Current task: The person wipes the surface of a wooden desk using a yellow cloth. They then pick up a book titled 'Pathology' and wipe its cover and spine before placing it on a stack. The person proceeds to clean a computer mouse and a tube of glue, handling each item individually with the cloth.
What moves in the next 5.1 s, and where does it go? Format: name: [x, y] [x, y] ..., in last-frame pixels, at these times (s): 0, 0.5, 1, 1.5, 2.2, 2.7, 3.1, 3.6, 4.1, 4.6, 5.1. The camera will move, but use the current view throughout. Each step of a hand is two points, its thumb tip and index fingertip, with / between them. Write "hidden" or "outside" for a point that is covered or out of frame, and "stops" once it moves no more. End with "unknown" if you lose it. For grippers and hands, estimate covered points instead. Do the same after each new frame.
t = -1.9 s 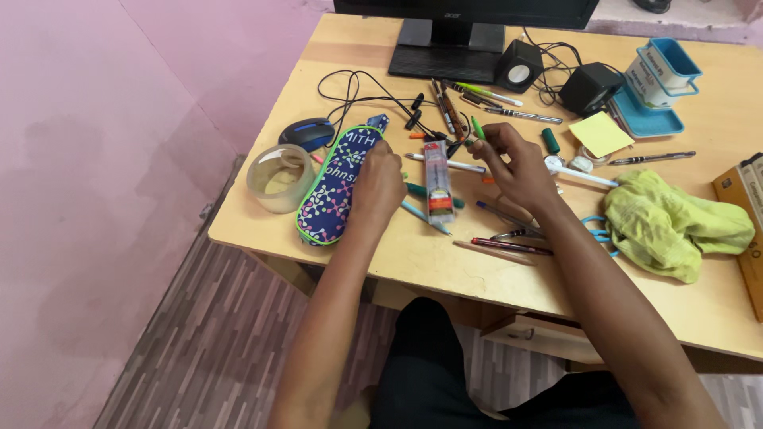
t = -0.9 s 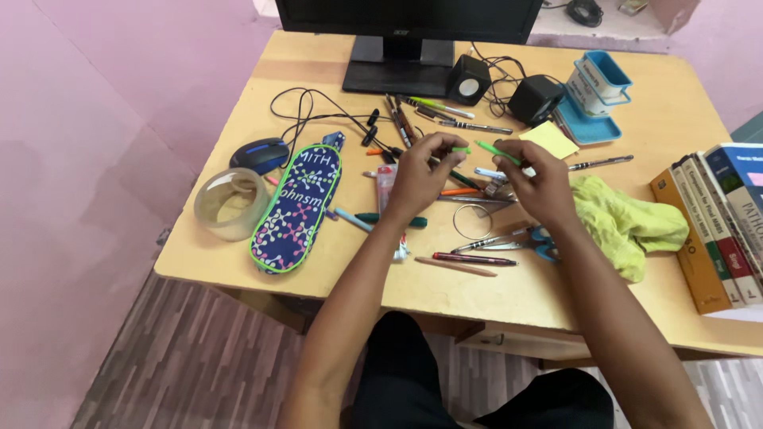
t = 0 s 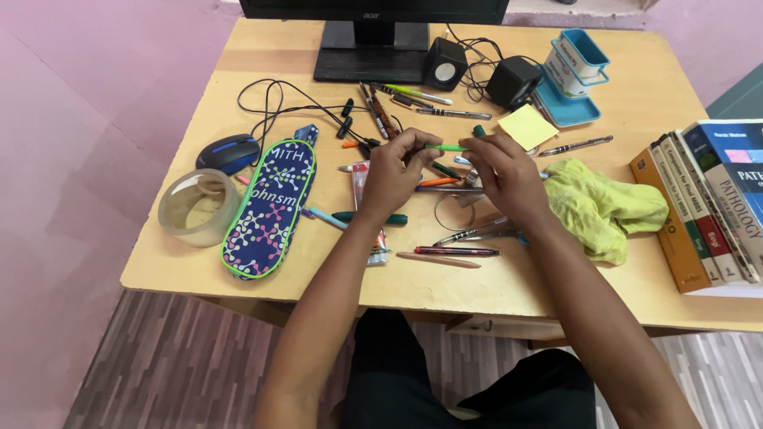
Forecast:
bright green pen: [454, 148] [448, 151] [447, 152] [444, 152] [499, 169] hidden hidden hidden [475, 133] [464, 148] [470, 156]
small green pen cap: [434, 147] [432, 150] [431, 147] [427, 139] [497, 141] hidden hidden hidden hidden hidden hidden
yellow cloth: [602, 209] [602, 209] [602, 209] [602, 209] [592, 197] [516, 172] [504, 175] [507, 171] [484, 176] [487, 178] [495, 183]
left hand: [436, 151]/[438, 142] [432, 152]/[435, 147] [432, 148]/[436, 141] [443, 150]/[442, 149] [508, 156]/[503, 159] [497, 179]/[507, 166] [487, 175]/[494, 158] [488, 172]/[487, 161] [477, 150]/[479, 137] [469, 152]/[467, 144] [470, 164]/[477, 148]
right hand: [468, 158]/[464, 143] [467, 163]/[458, 146] [460, 162]/[459, 146] [457, 173]/[459, 153] [600, 205]/[615, 182] [518, 151]/[527, 135] [501, 151]/[506, 142] [517, 143]/[513, 138] [486, 165]/[495, 135] [490, 173]/[499, 146] [492, 172]/[494, 151]

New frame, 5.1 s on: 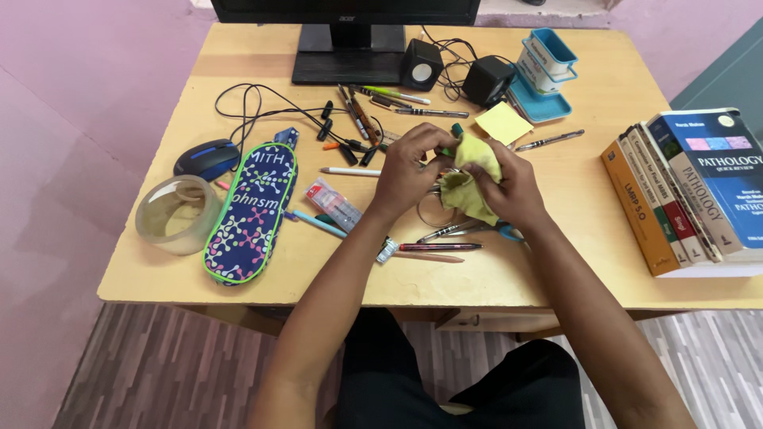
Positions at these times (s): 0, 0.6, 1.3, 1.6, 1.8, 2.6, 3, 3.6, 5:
bright green pen: [448, 151] [448, 146] [422, 189] [408, 218] stops
yellow cloth: [473, 176] [476, 177] [531, 154] [527, 154] [519, 157] [495, 179] [567, 129] [597, 91] [567, 87]
blue and white pen holder with tray: [542, 73] [542, 73] [542, 73] [542, 73] [542, 73] [542, 73] [542, 73] [542, 73] [469, 121]
left hand: [450, 159]/[455, 143] [449, 153]/[446, 142] [409, 186]/[404, 175] [415, 162]/[405, 156] [409, 147]/[403, 143] [452, 160]/[453, 144] [508, 135]/[511, 111] [540, 98]/[540, 53] [459, 121]/[424, 124]
right hand: [471, 166]/[471, 146] [474, 159]/[476, 150] [542, 128]/[544, 126] [531, 132]/[537, 126] [517, 141]/[524, 129] [475, 201]/[477, 150] [569, 121]/[591, 98] [597, 92]/[628, 73] [575, 94]/[594, 68]

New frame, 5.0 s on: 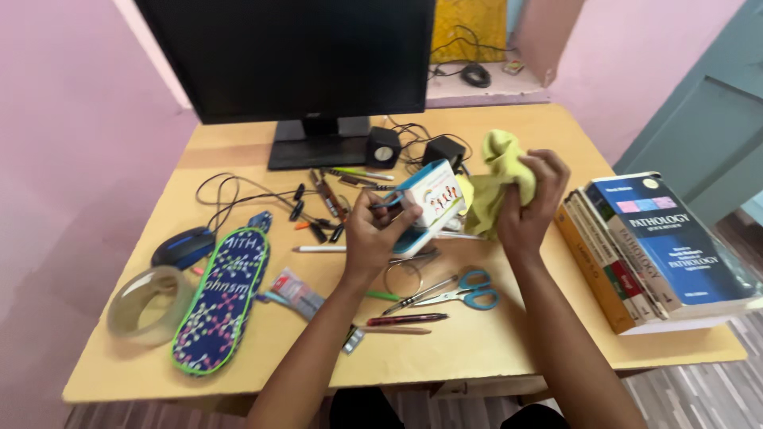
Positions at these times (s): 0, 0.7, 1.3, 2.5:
yellow cloth: [498, 179] [450, 213] [456, 199] [459, 230]
blue and white pen holder with tray: [427, 206] [398, 237] [409, 227] [420, 236]
left hand: [415, 209]/[385, 213] [398, 222]/[378, 225] [400, 224]/[373, 231] [410, 244]/[395, 241]
right hand: [512, 180]/[520, 160] [411, 237]/[404, 200] [429, 215]/[431, 176] [445, 234]/[437, 228]

